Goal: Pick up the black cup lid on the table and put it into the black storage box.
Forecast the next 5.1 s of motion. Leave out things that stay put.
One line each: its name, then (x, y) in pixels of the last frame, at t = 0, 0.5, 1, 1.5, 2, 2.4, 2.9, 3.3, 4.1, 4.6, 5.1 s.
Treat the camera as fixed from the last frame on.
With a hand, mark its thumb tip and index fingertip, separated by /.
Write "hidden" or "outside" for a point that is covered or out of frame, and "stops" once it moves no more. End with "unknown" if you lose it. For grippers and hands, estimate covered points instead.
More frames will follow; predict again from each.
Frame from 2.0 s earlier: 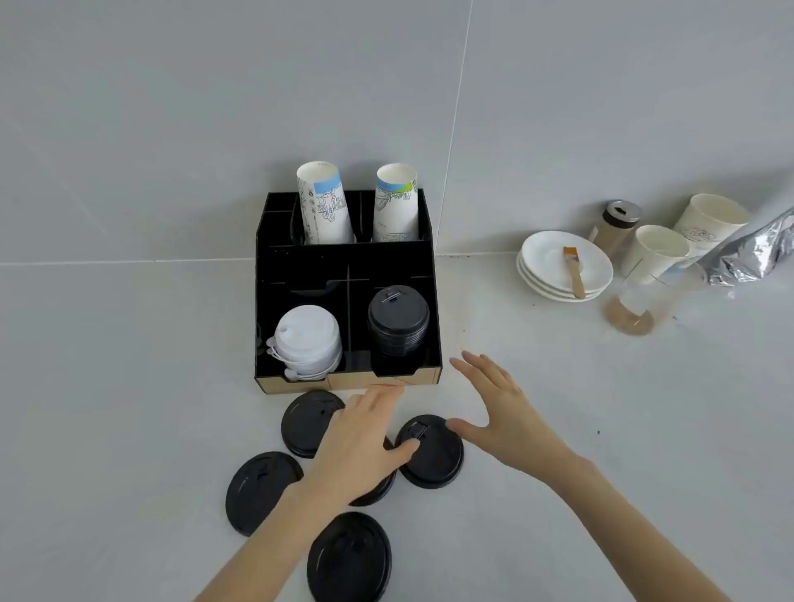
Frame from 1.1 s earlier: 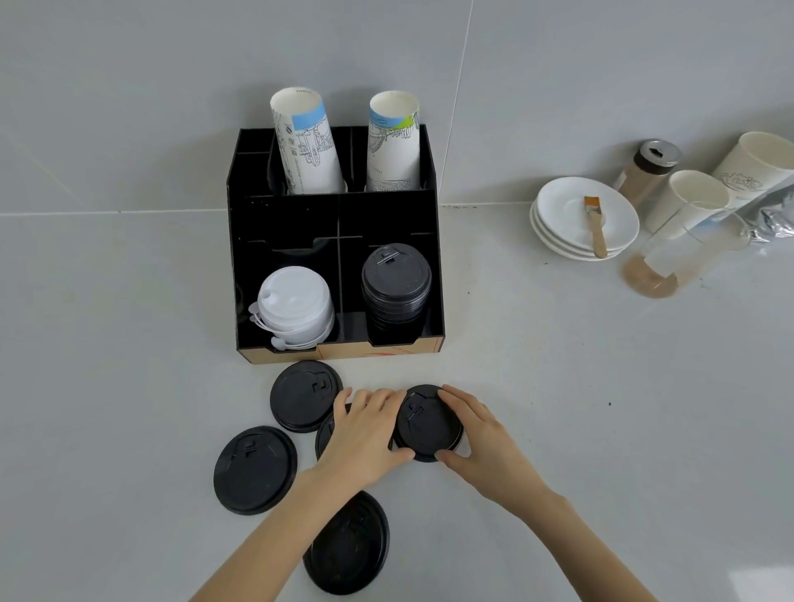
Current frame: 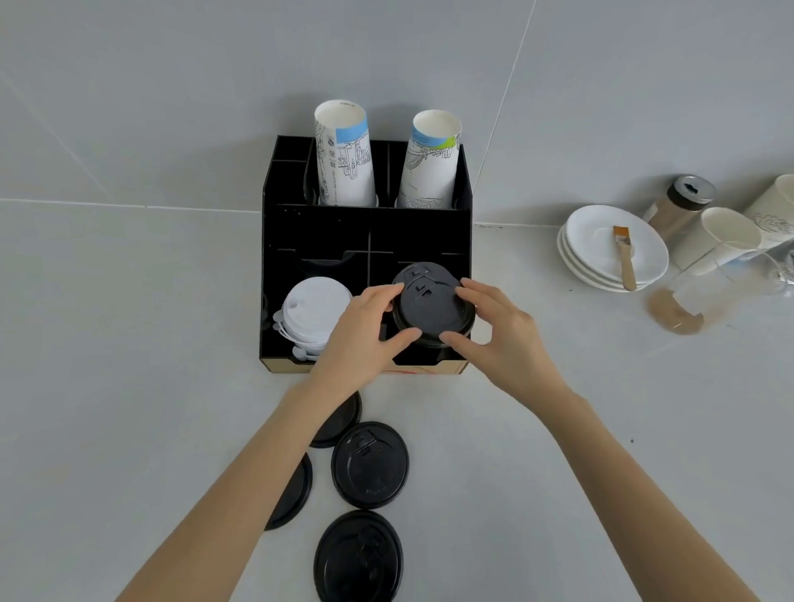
black cup lid: (434, 308) (425, 284) (427, 288) (426, 292) (426, 292) (426, 292) (426, 292) (426, 292) hidden hidden hidden
black cup lid: (370, 464) (370, 464) (370, 464) (370, 464) (370, 464) (369, 464) (371, 445) (395, 384) (425, 284) (427, 288) (427, 290)
left hand: (418, 324)/(404, 275) (418, 307)/(401, 257) (415, 309)/(400, 258) (379, 357)/(370, 307) (350, 466)/(342, 410) (348, 485)/(340, 427) (366, 473)/(348, 400) (389, 415)/(369, 341) (420, 309)/(396, 255) (424, 311)/(399, 261) (418, 317)/(397, 266)
right hand: (443, 331)/(454, 284) (429, 305)/(445, 265) (430, 313)/(447, 273) (416, 375)/(419, 325) (400, 478)/(390, 419) (393, 488)/(383, 425) (392, 471)/(393, 412) (414, 410)/(416, 354) (445, 309)/(445, 263) (445, 312)/(447, 271) (442, 318)/(446, 274)

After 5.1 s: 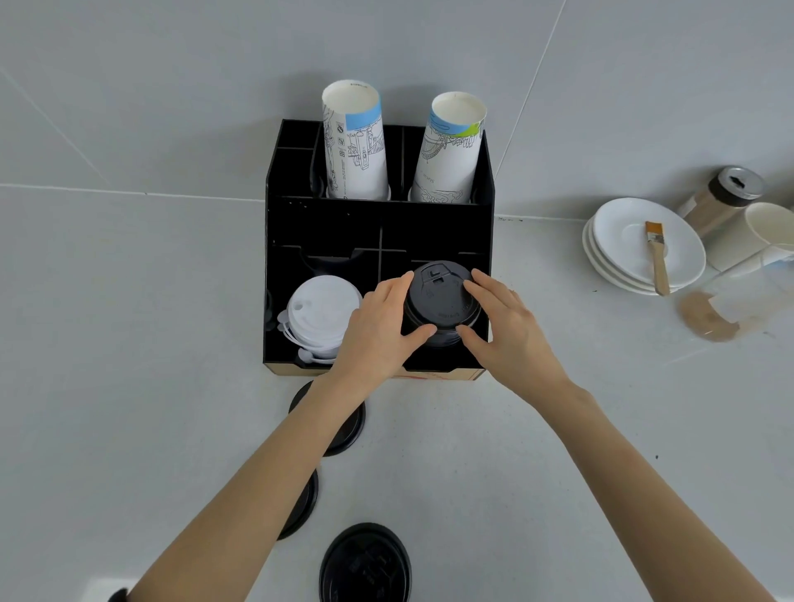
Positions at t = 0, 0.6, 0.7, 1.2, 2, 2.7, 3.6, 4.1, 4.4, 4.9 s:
black cup lid: (328, 417) (328, 417) (328, 417) (324, 416) (361, 421) (421, 407) (446, 284) (443, 290) stops
left hand: (432, 322)/(410, 266) (350, 377)/(342, 330) (333, 396)/(326, 350) (314, 416)/(306, 374) (351, 435)/(336, 389) (417, 442)/(398, 364) (457, 316)/(412, 268) (452, 324)/(410, 276) (437, 325)/(406, 276) (350, 371)/(333, 325)
right hand: (458, 324)/(463, 276) (369, 396)/(370, 345) (358, 414)/(360, 364) (351, 443)/(359, 407) (387, 423)/(389, 388) (449, 393)/(444, 371) (469, 279)/(467, 248) (465, 290)/(464, 257) (460, 294)/(461, 256) (402, 355)/(395, 312)

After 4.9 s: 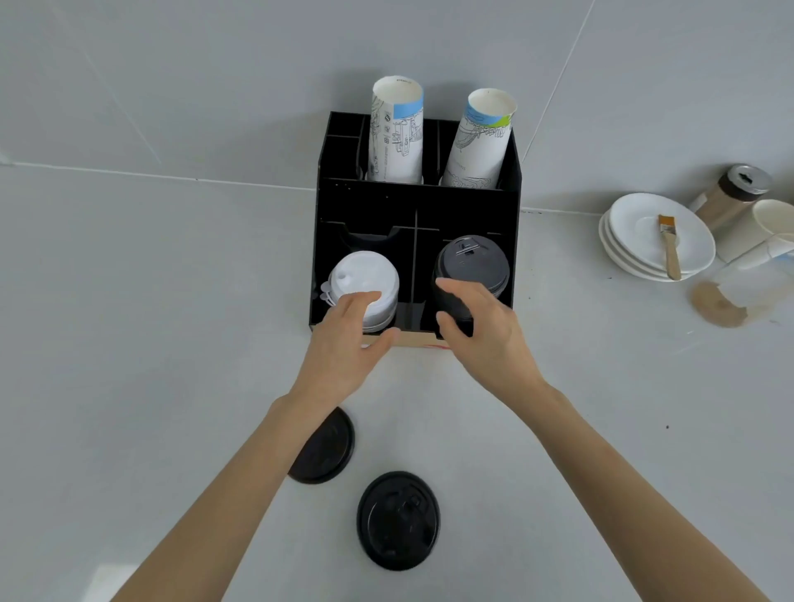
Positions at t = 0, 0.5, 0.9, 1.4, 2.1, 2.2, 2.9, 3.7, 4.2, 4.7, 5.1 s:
black cup lid: (316, 443) (316, 443) (316, 442) (333, 430) (415, 360) (431, 340) (481, 260) (473, 260) stops
left hand: (394, 326)/(378, 287) (305, 417)/(292, 378) (294, 448)/(281, 413) (317, 437)/(306, 401) (407, 381)/(389, 331) (422, 364)/(402, 314) (472, 283)/(447, 245) (465, 281)/(442, 247) (465, 285)/(443, 250) (429, 312)/(413, 273) (395, 402)/(384, 358)
right hand: (442, 311)/(436, 274) (360, 413)/(362, 382) (341, 438)/(345, 413) (359, 425)/(365, 400) (453, 347)/(446, 325) (468, 329)/(461, 308) (513, 255)/(510, 233) (493, 262)/(502, 238) (498, 270)/(506, 245) (489, 299)/(493, 263) (461, 384)/(464, 341)

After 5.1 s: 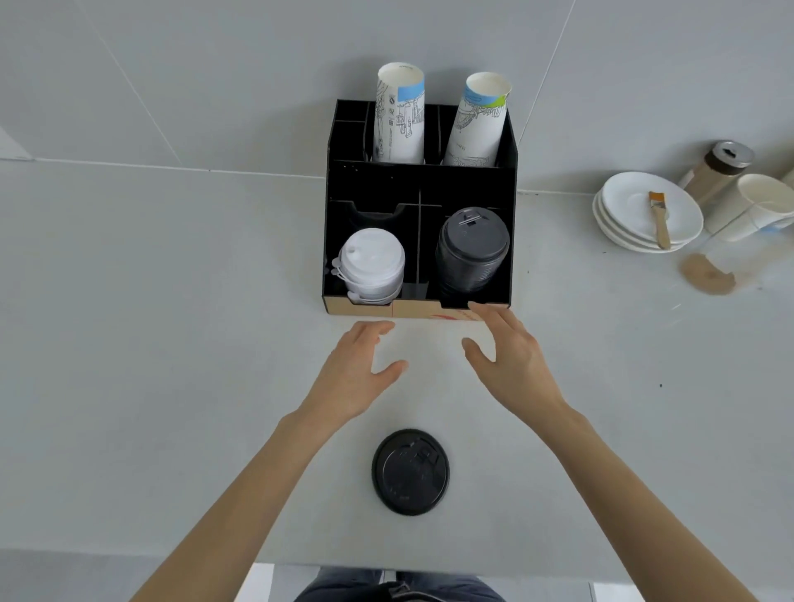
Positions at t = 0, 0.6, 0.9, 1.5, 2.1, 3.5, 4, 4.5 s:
black cup lid: (411, 472) (411, 472) (410, 469) (414, 445) (452, 363) (473, 230) stops
left hand: (405, 359)/(392, 321) (399, 457)/(395, 399) (394, 485)/(395, 415) (402, 470)/(398, 408) (450, 391)/(426, 335) (476, 252)/(445, 222) (471, 254)/(444, 224) (468, 247)/(445, 217)
right hand: (466, 339)/(467, 301) (428, 462)/(441, 412) (419, 498)/(442, 431) (431, 471)/(445, 417) (479, 376)/(481, 337) (498, 224)/(498, 200) (491, 233)/(496, 205) (479, 233)/(492, 201)

